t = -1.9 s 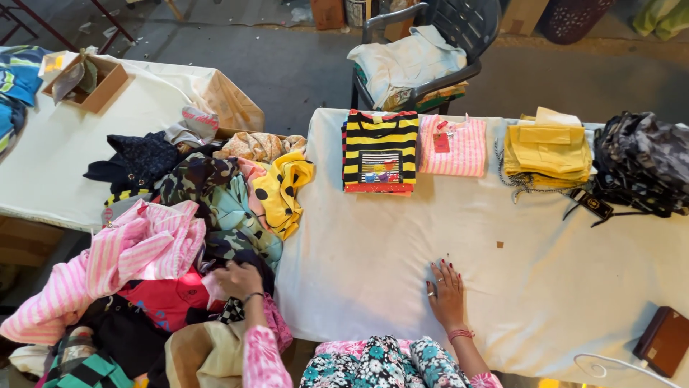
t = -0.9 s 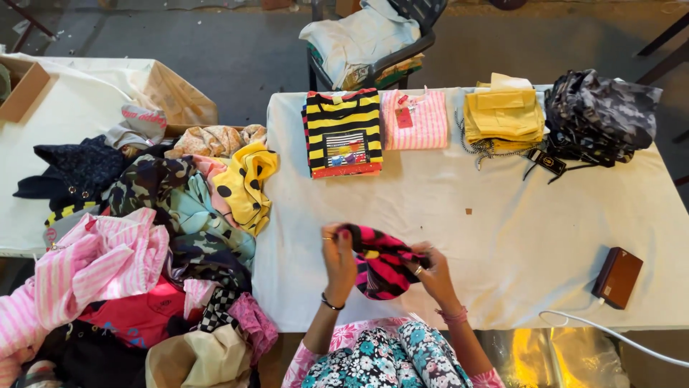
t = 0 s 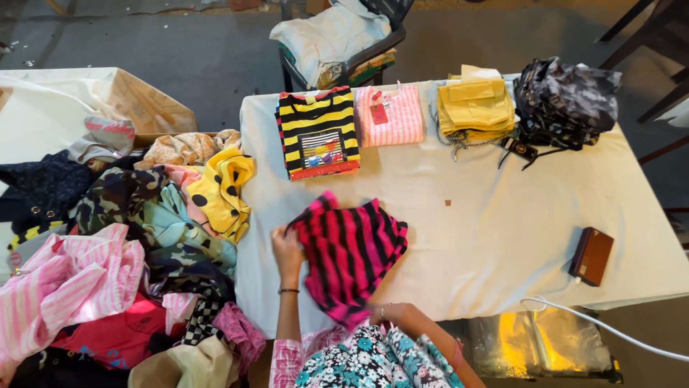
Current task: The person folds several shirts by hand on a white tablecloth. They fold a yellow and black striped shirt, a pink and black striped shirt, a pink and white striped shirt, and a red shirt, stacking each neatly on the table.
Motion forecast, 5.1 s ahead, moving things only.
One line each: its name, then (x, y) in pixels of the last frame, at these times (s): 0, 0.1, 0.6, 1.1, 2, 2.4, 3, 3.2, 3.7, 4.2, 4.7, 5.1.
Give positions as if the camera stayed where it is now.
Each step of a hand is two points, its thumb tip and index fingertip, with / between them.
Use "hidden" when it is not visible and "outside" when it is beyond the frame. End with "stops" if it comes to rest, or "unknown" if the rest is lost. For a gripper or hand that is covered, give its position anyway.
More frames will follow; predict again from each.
pink and black striped shirt: (347, 257) (340, 255) (349, 239) (373, 249) (376, 230) (384, 235) (393, 231) (397, 214) (381, 225) (381, 234) (381, 240) (387, 239)
left hand: (292, 228)/(290, 228) (286, 249)/(274, 251) (346, 284)/(341, 270) (342, 264)/(344, 241) (401, 310)/(399, 290) (346, 285)/(344, 299) (332, 250)/(335, 247) (319, 209)/(319, 207) (319, 262)/(315, 262) (331, 280)/(325, 282) (325, 293)/(312, 285) (333, 290)/(314, 288)
right hand: (380, 332)/(377, 327) (374, 314)/(371, 308) (353, 278)/(353, 267) (372, 274)/(367, 268) (453, 218)/(455, 220) (423, 279)/(431, 273) (462, 264)/(457, 257) (481, 220)/(477, 216) (463, 250)/(461, 252) (452, 258)/(458, 255) (456, 284)/(460, 274) (463, 288)/(473, 283)

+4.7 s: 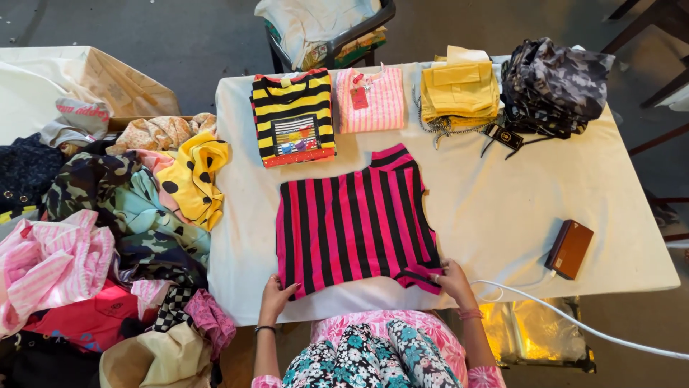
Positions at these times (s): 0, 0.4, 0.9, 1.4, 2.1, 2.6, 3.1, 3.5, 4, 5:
pink and black striped shirt: (355, 228) (360, 228) (358, 227) (358, 226) (354, 216) (357, 215) (358, 221) stops
left hand: (296, 281)/(284, 273) (304, 279)/(285, 276) (300, 289)/(291, 292) (294, 282)/(296, 295) (290, 258)/(278, 248) (293, 264)/(284, 262) (284, 265)/(279, 265) (284, 270)/(279, 269) (273, 260)/(267, 265) (317, 261)/(296, 242)
right hand: (431, 274)/(436, 264) (435, 278)/(447, 273) (440, 278)/(445, 281) (449, 264)/(442, 264) (431, 233)/(437, 219) (433, 245)/(435, 236) (439, 255)/(439, 249) (435, 264)/(445, 264) (426, 256)/(434, 245) (409, 270)/(413, 243)

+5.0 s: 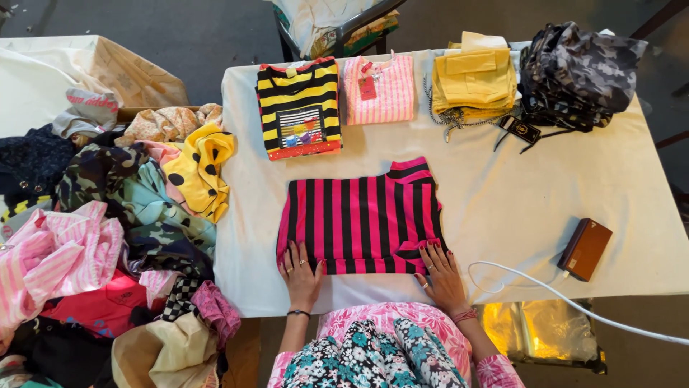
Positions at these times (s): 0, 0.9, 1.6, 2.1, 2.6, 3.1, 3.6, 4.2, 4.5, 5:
left hand: (324, 261)/(303, 242) (418, 273)/(417, 245) (296, 189)/(295, 182) (284, 219)/(290, 215) (301, 209)/(298, 194) (311, 212)/(298, 193) (320, 248)/(314, 233) (304, 254)/(301, 252) (304, 252)/(300, 251) (300, 250)/(272, 244)
right hand: (416, 273)/(421, 246) (423, 188)/(427, 173) (419, 162)/(421, 158) (439, 223)/(431, 219) (427, 201)/(434, 187) (421, 199)/(431, 177) (409, 249)/(411, 229) (421, 242)/(429, 232) (429, 237)/(434, 230) (399, 253)/(404, 225)

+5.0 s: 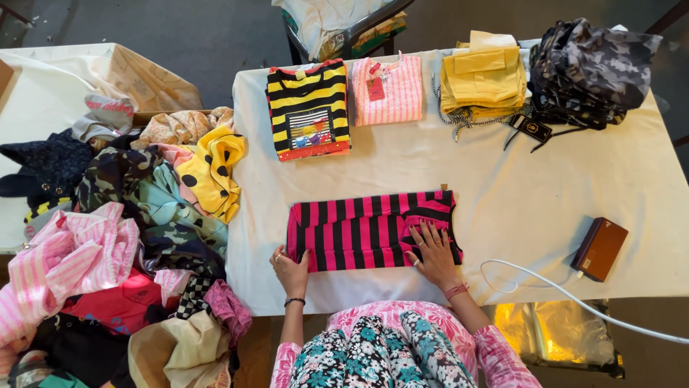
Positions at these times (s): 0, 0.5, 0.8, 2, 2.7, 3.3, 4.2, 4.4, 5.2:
pink and black striped shirt: (372, 231) (375, 231) (377, 233) (405, 231) (403, 232) (414, 231) (388, 238) stops
left hand: (307, 251)/(280, 246) (306, 221)/(290, 233) (311, 222)/(301, 228) (431, 277)/(432, 257) (428, 277)/(434, 253) (400, 252)/(404, 245) (360, 229)/(344, 222) (361, 221)/(349, 225) (366, 265)/(357, 272)
right hand: (407, 254)/(411, 226) (411, 251)/(413, 226) (411, 251)/(414, 227) (443, 213)/(449, 202) (426, 209)/(427, 192) (447, 209)/(442, 197) (415, 224)/(431, 215) (413, 220)/(422, 224) (415, 265)/(415, 252)

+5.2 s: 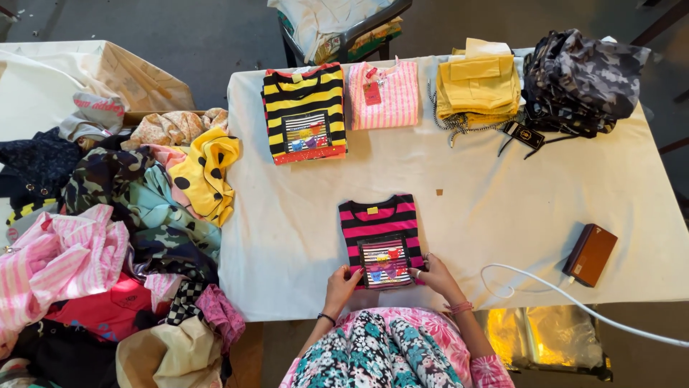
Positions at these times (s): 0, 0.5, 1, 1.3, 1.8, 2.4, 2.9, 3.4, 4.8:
pink and black striped shirt: (381, 241) (379, 251) (383, 246) (379, 254) (329, 162) (299, 116) stops
black and white checkered garment: (185, 301) (185, 301) (185, 301) (185, 301) (185, 301) (185, 301) (185, 301) (185, 301) (108, 323)
dark pink patterned garment: (221, 315) (221, 315) (221, 315) (221, 315) (221, 315) (221, 315) (221, 315) (221, 315) (127, 344)
left hand: (361, 270)/(352, 277) (357, 293)/(345, 278) (366, 250)/(344, 237) (366, 269)/(355, 240) (311, 174)/(295, 140) (278, 146)/(272, 139) (277, 177)/(269, 176) (291, 244)/(282, 225) (118, 330)/(109, 336)
right hand: (410, 270)/(410, 256) (417, 282)/(420, 287) (404, 234)/(415, 217) (408, 258)/(413, 236) (361, 165)/(361, 137) (332, 141)/(338, 133) (353, 170)/(358, 161) (373, 236)/(375, 216) (383, 242)/(382, 226)

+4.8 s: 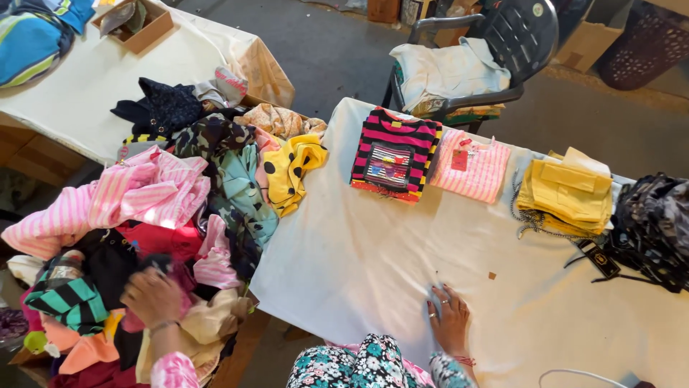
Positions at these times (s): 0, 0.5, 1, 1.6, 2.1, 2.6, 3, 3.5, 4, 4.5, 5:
pink and white striped top: (216, 257) (216, 257) (221, 244) (319, 233) (394, 268) (399, 250) (430, 244) (416, 271) (421, 282) (427, 272) (432, 272)
black and white checkered garment: (159, 266) (182, 290) (200, 293) stops
dark pink patterned garment: (167, 293) (164, 313) (180, 305) stops
left hand: (163, 276)/(154, 278) (208, 276)/(199, 287) (238, 247)/(227, 241) (370, 246)/(371, 241) (375, 276)/(365, 271) (364, 233)/(361, 239) (359, 257)/(361, 248) (347, 300)/(347, 300) (354, 312)/(342, 309) (382, 267)/(380, 260) (385, 265)/(381, 258)
right hand: (430, 303)/(435, 287) (432, 303)/(437, 288) (432, 306)/(437, 291) (436, 307)/(440, 292) (462, 311)/(458, 309) (472, 297)/(460, 295) (523, 303)/(527, 293) (486, 338)/(489, 331) (496, 353)/(507, 352) (505, 350)/(505, 344) (494, 350)/(497, 341)

